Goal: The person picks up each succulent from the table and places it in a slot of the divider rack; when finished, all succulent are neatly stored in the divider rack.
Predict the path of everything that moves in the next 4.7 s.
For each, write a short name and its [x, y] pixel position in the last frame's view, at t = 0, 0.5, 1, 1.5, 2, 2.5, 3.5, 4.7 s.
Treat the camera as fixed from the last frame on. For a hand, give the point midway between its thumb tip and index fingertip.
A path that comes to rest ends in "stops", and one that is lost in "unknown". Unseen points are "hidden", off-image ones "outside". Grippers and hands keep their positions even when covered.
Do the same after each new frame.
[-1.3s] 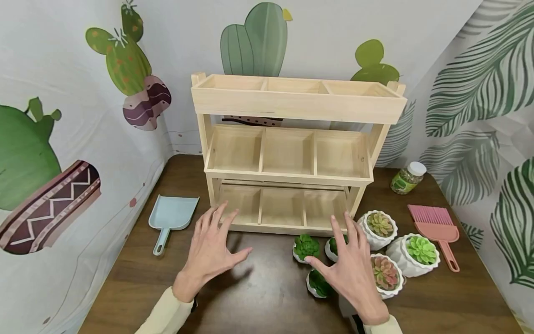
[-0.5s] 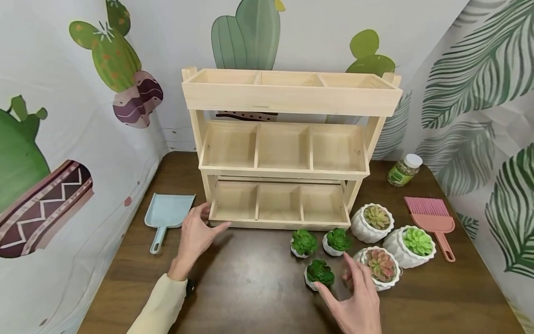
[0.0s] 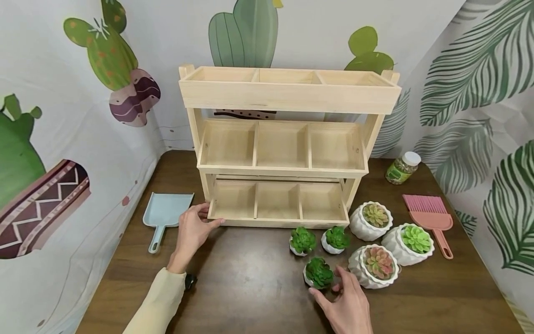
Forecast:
dark green succulent in small white pot: [318, 275] [318, 275] [319, 277] [305, 266] [277, 241] [251, 217] [231, 198] [230, 197]
right hand: [324, 279] [319, 276] [319, 277] [305, 266] [276, 241] [251, 218] [228, 198] [229, 196]

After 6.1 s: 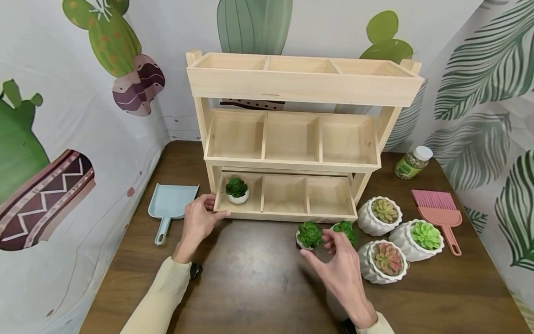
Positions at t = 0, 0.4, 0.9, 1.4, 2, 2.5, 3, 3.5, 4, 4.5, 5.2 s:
green succulent in small white pot: [309, 236] [309, 236] [309, 236] [310, 237] [310, 237] [310, 237] [309, 230] [303, 213] [290, 197] [283, 189] [280, 189]
right hand: [314, 243] [315, 250] [310, 245] [309, 242] [308, 240] [308, 242] [309, 233] [301, 217] [288, 202] [283, 193] [280, 191]

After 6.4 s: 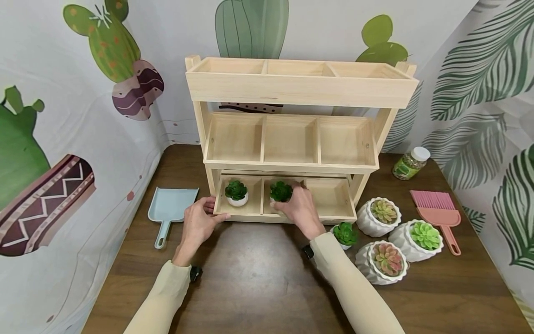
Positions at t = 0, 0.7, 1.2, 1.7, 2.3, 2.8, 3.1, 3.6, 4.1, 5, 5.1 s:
green succulent in small white pot: [345, 235] [345, 235] [345, 235] [345, 235] [345, 235] [342, 231] [342, 231] [337, 232] [338, 227] [332, 195] [331, 193]
right hand: [280, 199] [304, 213] [325, 241] [337, 255] [342, 246] [342, 235] [343, 234] [339, 234] [338, 229] [332, 198] [331, 194]

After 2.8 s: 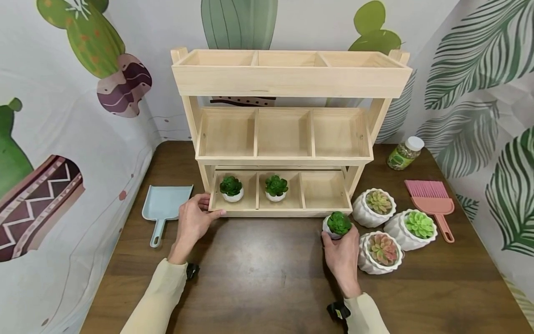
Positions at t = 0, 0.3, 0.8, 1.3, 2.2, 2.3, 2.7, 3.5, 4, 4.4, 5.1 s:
green succulent in small white pot: [337, 225] [337, 225] [333, 225] [333, 220] [327, 189] [326, 187] [323, 183] [319, 186] stops
right hand: [338, 228] [338, 227] [335, 227] [333, 222] [327, 191] [326, 188] [323, 183] [320, 193] [319, 196] [328, 189] [367, 220]

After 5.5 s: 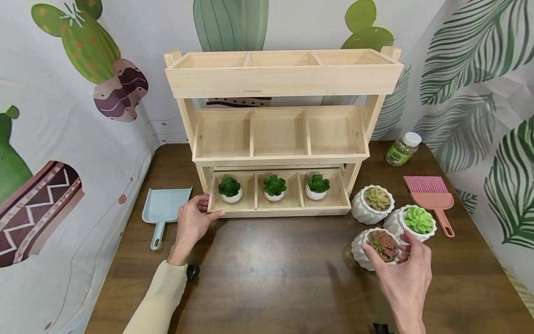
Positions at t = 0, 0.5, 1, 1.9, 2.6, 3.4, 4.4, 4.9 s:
pink succulent in large white ribbed pot: [378, 248] [379, 247] [379, 247] [381, 247] [384, 244] [368, 220] [314, 167] [264, 140]
right hand: [386, 241] [388, 250] [383, 251] [384, 250] [387, 246] [371, 220] [314, 167] [263, 140]

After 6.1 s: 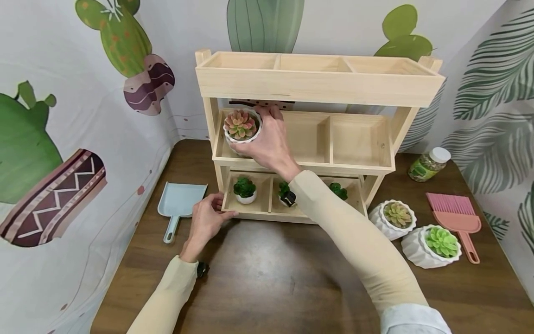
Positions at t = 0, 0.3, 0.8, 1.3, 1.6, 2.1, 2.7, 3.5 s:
right hand: [241, 125] [239, 124] [240, 123] [247, 127] [267, 139] [326, 174] [415, 222] [445, 246]

